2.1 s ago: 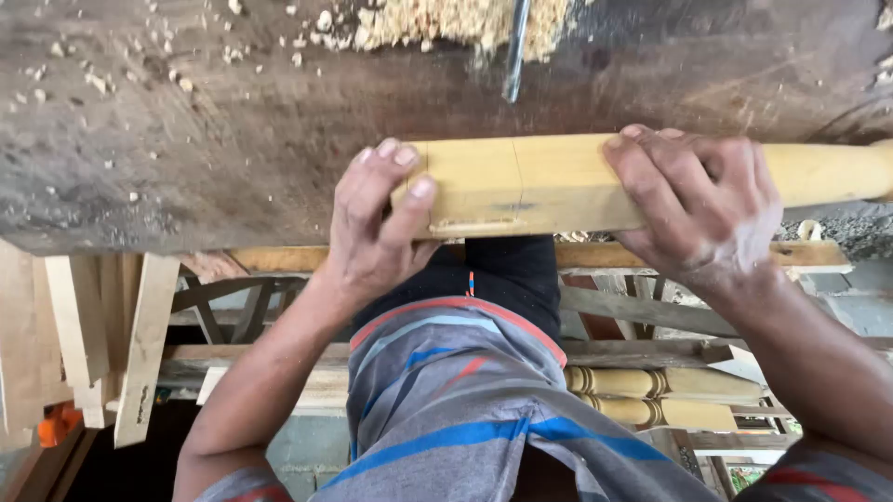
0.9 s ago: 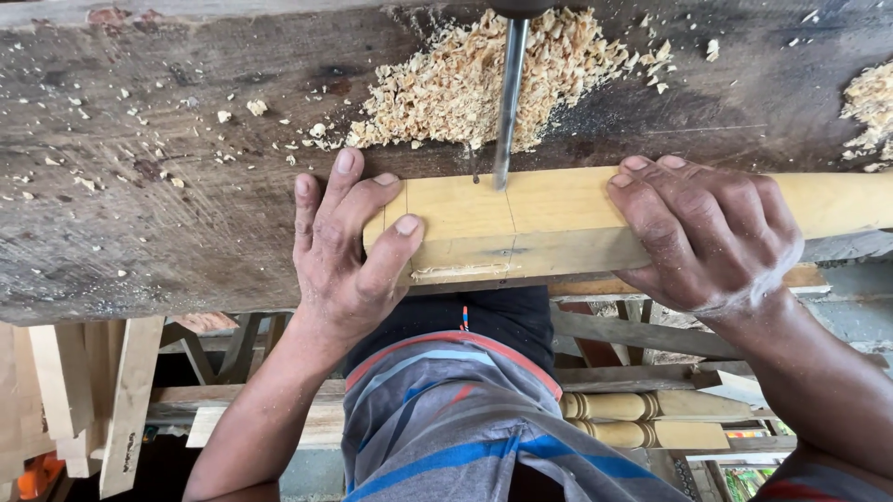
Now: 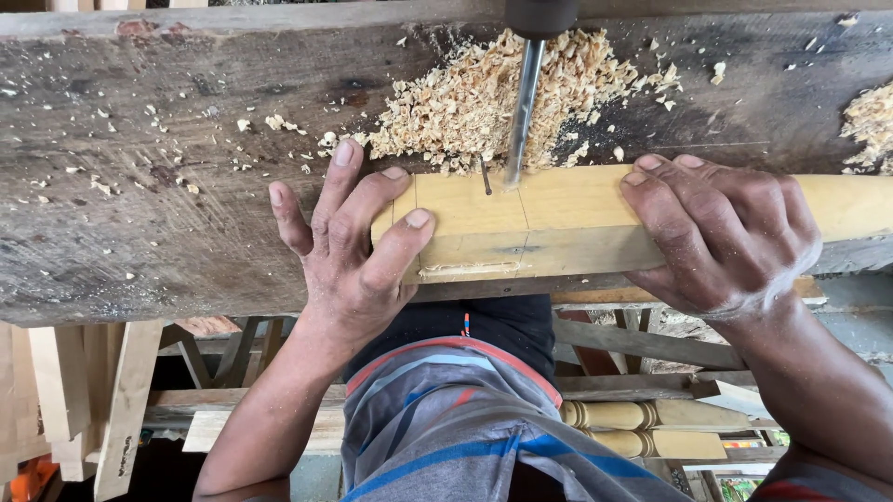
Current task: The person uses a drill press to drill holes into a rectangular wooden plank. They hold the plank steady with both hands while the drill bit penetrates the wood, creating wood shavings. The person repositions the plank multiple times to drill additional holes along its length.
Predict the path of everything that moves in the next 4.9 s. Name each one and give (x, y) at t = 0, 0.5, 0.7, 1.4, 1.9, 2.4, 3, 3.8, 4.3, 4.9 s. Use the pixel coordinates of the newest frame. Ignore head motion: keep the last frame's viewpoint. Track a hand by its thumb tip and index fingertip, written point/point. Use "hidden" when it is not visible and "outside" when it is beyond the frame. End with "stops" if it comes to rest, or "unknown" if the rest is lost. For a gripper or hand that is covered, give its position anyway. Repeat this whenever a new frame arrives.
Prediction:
yellow wooden table leg with square end: (601, 219) (608, 209) (609, 209) (586, 253) (596, 307) (600, 301) (610, 279) (604, 286) (607, 265) (615, 231)
left hand: (409, 217)/(418, 225) (410, 208)/(416, 213) (409, 207)/(416, 212) (425, 249)/(423, 254) (441, 331)/(425, 272) (428, 314)/(437, 283) (417, 286)/(435, 273) (415, 286)/(433, 274) (414, 282)/(424, 242) (408, 249)/(428, 222)
right hand: (631, 240)/(629, 178) (645, 221)/(639, 165) (641, 226)/(640, 163) (631, 256)/(614, 212) (617, 293)/(618, 252) (608, 310)/(628, 249) (628, 289)/(631, 231) (626, 281)/(630, 239) (618, 308)/(635, 218) (618, 277)/(642, 195)

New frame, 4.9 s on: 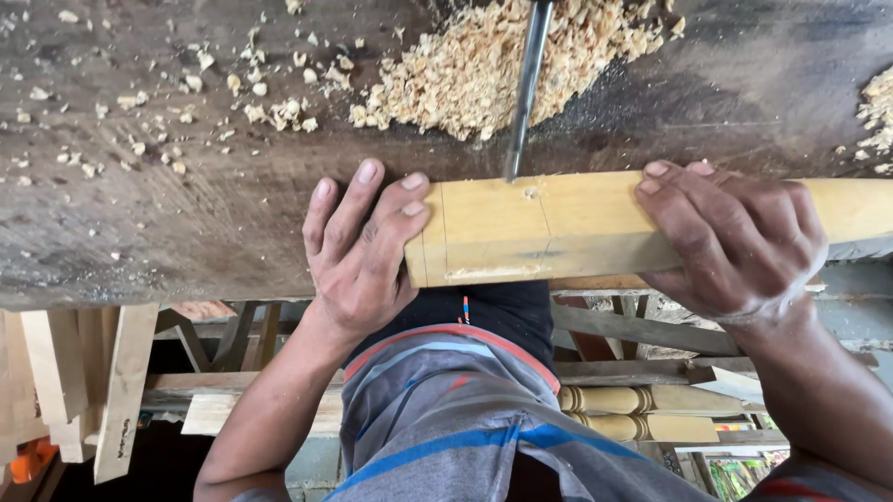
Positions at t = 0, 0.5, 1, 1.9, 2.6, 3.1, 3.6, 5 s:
yellow wooden table leg with square end: (617, 223) (621, 194) (617, 190) (633, 174) (619, 191) (625, 182) stops
left hand: (404, 239)/(425, 211) (392, 219)/(414, 194) (400, 227)/(409, 195) (403, 231)/(387, 159) (412, 220)/(413, 192) (412, 210)/(410, 186) (409, 205)/(412, 188) (378, 196)/(408, 175)
right hand: (619, 269)/(646, 185) (636, 246)/(645, 159) (634, 246)/(639, 157) (636, 229)/(659, 124) (634, 240)/(641, 158) (654, 245)/(651, 149) (656, 245)/(650, 149) (637, 239)/(656, 141)

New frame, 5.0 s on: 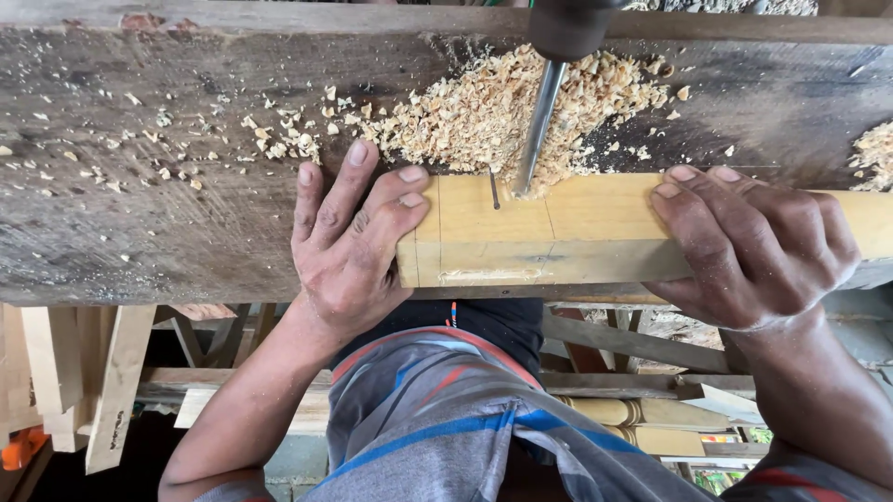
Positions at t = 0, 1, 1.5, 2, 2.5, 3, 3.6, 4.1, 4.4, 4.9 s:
yellow wooden table leg with square end: (629, 227) (633, 215) (607, 217) (637, 218) (632, 213) (621, 209) (631, 208) (639, 222) (627, 245) (634, 252)
left hand: (395, 229)/(424, 209) (400, 222)/(420, 206) (393, 257)/(418, 231) (432, 235)/(423, 192) (421, 232)/(413, 195) (401, 234)/(408, 205) (422, 239)/(418, 204) (385, 231)/(420, 194) (413, 282)/(418, 221) (415, 275)/(436, 241)
right hand: (638, 283)/(660, 190) (640, 268)/(664, 179) (643, 271)/(639, 190) (643, 274)/(661, 186) (637, 267)/(658, 179) (634, 266)/(648, 172) (647, 261)/(656, 174) (650, 240)/(667, 181) (662, 263)/(654, 202) (658, 287)/(658, 215)

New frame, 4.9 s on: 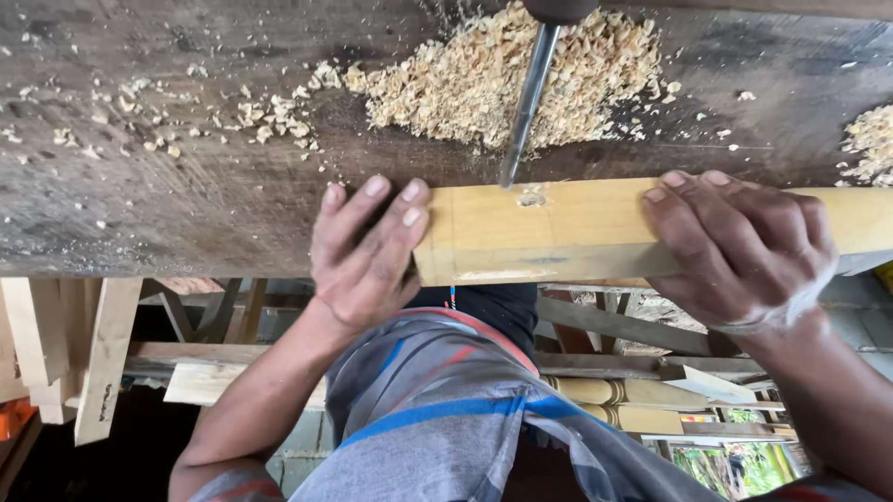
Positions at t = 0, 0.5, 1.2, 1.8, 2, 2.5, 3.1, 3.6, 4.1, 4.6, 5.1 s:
yellow wooden table leg with square end: (624, 229) (667, 219) (664, 220) (663, 214) (666, 212) (673, 209) (645, 226) (649, 212) (650, 208) (659, 200) (669, 193)
left hand: (400, 248)/(421, 213) (431, 232)/(461, 193) (427, 230)/(456, 190) (432, 213)/(451, 178) (429, 222)/(452, 179) (436, 201)/(460, 158) (435, 238)/(460, 201) (428, 227)/(455, 185) (430, 222)/(449, 181) (450, 214)/(451, 164) (438, 198)/(459, 148)
right hand: (646, 265)/(649, 192) (677, 281)/(699, 184) (665, 272)/(698, 184) (660, 250)/(708, 182) (668, 257)/(713, 177) (705, 216)/(724, 176) (650, 264)/(677, 197) (655, 269)/(685, 185) (656, 269)/(685, 182) (660, 260)/(696, 169) (669, 251)/(713, 164)

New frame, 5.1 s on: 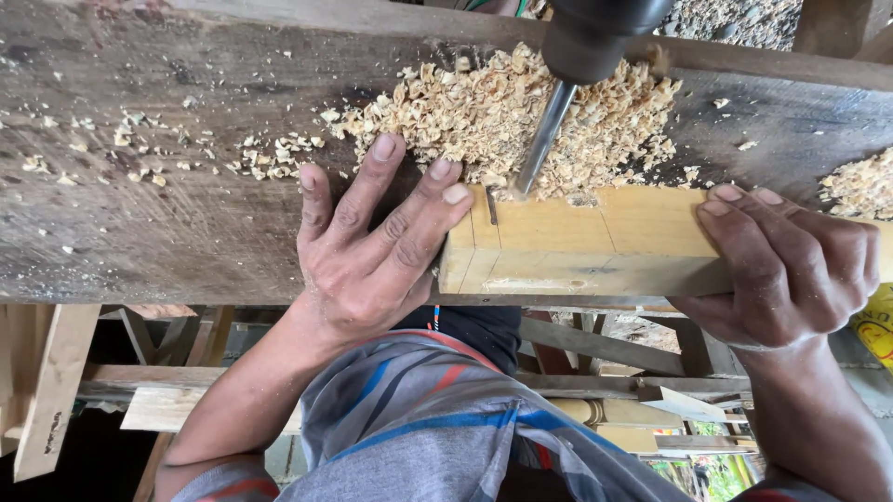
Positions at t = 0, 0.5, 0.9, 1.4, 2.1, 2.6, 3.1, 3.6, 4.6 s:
yellow wooden table leg with square end: (674, 241) (659, 251) (670, 243) (677, 244) (680, 244) (685, 237) (690, 242) (691, 250) (704, 241)
left hand: (445, 238)/(468, 189) (434, 274)/(461, 230) (410, 248)/(463, 204) (427, 255)/(465, 214) (428, 252)/(468, 214) (416, 245)/(466, 210) (432, 252)/(470, 210) (444, 258)/(476, 218) (447, 230)/(481, 198)
right hand: (670, 294)/(710, 210) (660, 295)/(691, 219) (666, 293)/(696, 214) (679, 288)/(701, 210) (677, 296)/(705, 210) (688, 289)/(714, 202) (688, 298)/(716, 210) (667, 298)/(714, 218) (706, 292)/(728, 206)

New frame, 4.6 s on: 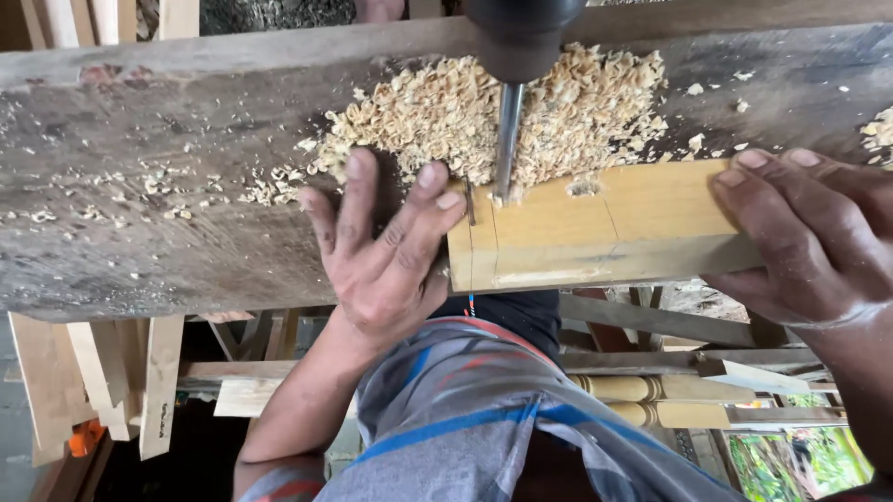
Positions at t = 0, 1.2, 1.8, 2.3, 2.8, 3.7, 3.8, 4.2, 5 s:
yellow wooden table leg with square end: (687, 219) (684, 213) (678, 207) (682, 231) (646, 320) (575, 344) (573, 361) (586, 398) (565, 371)
left hand: (432, 230)/(456, 197) (414, 226)/(448, 189) (425, 221)/(457, 186) (397, 234)/(446, 196) (447, 349)/(440, 275) (426, 366)/(421, 318) (399, 354)/(427, 355) (441, 365)/(398, 398) (429, 365)/(397, 365)
right hand: (699, 271)/(723, 177) (683, 271)/(714, 171) (669, 264)/(720, 176) (724, 250)/(709, 180) (618, 298)/(658, 252) (617, 322)/(598, 329) (600, 354)/(598, 344) (574, 391)/(604, 392) (565, 348)/(572, 367)

